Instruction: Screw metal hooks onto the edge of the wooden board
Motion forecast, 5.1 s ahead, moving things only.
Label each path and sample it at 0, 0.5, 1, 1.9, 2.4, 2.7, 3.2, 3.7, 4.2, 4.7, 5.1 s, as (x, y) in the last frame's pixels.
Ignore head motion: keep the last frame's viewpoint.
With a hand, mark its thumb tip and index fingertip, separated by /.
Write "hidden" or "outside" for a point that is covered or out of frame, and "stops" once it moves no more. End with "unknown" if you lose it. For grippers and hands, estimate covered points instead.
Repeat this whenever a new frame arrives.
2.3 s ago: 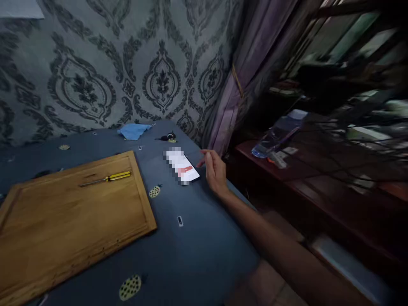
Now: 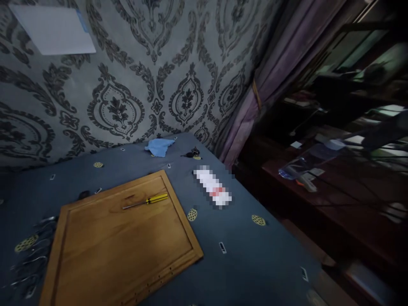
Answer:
silver metal hook: hidden hidden hidden hidden hidden outside (37, 281) outside (27, 281) outside outside
yellow-handled screwdriver: (147, 201) (147, 201) (147, 201) (147, 195) (148, 196) (148, 198) (140, 210) stops

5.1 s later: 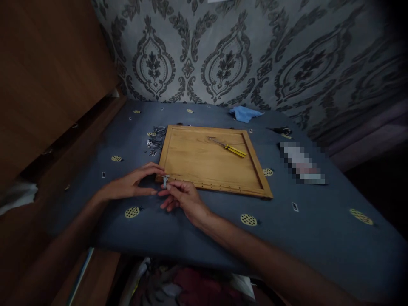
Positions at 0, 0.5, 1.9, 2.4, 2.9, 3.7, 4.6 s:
left hand: (158, 191)/(167, 176) (166, 194)/(170, 177) (168, 192)/(169, 177) stops
right hand: (161, 184)/(160, 188) (158, 189)/(159, 193) (174, 188)/(163, 182) (175, 188)/(162, 181) (175, 187)/(167, 183) stops

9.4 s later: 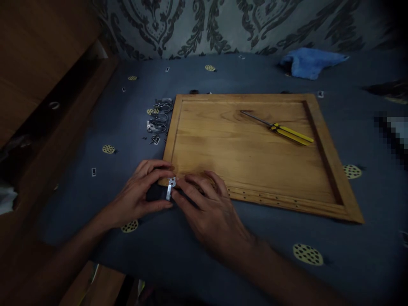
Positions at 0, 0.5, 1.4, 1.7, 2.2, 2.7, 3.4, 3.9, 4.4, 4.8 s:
left hand: (173, 201)/(174, 177) (173, 201)/(175, 178) (173, 202)/(176, 178) (151, 161)/(153, 157) (145, 135)/(155, 132) (150, 138)/(165, 138) (145, 135)/(161, 137) (156, 138)/(166, 131) (150, 137)/(165, 136) (160, 144)/(163, 144)

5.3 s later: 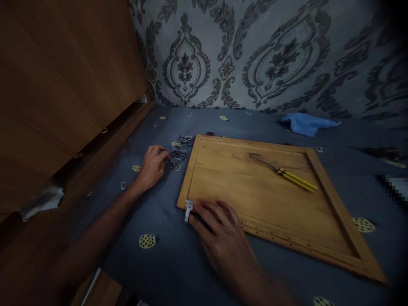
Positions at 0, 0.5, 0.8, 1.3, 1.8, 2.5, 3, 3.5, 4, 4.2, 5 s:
small dark screw: hidden hidden hidden hidden hidden hidden hidden (184, 182) (192, 202) stops
left hand: (160, 160)/(171, 160) (169, 161)/(176, 163) (173, 162)/(179, 164) (176, 164)/(178, 166) (175, 160)/(174, 163) (170, 163)/(173, 164) (178, 171)/(179, 172) (185, 182)/(184, 181) (196, 202)/(193, 203) (196, 201)/(193, 203) (200, 205)/(197, 206)

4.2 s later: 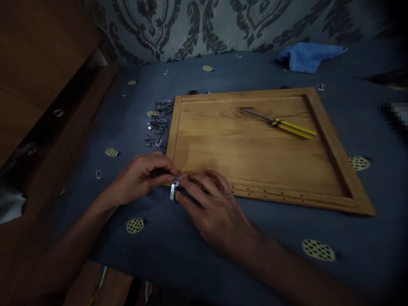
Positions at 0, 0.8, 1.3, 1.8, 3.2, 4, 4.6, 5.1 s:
left hand: (179, 176)/(178, 178) (183, 179)/(182, 181) (175, 203)/(175, 176) (178, 202)/(176, 178) stops
right hand: (183, 200)/(174, 192) (183, 199)/(174, 192) (184, 200)/(174, 192) (182, 200)/(174, 192) (181, 180)/(170, 179) (183, 181)/(170, 180) (173, 178)/(174, 181) (175, 180)/(171, 179)

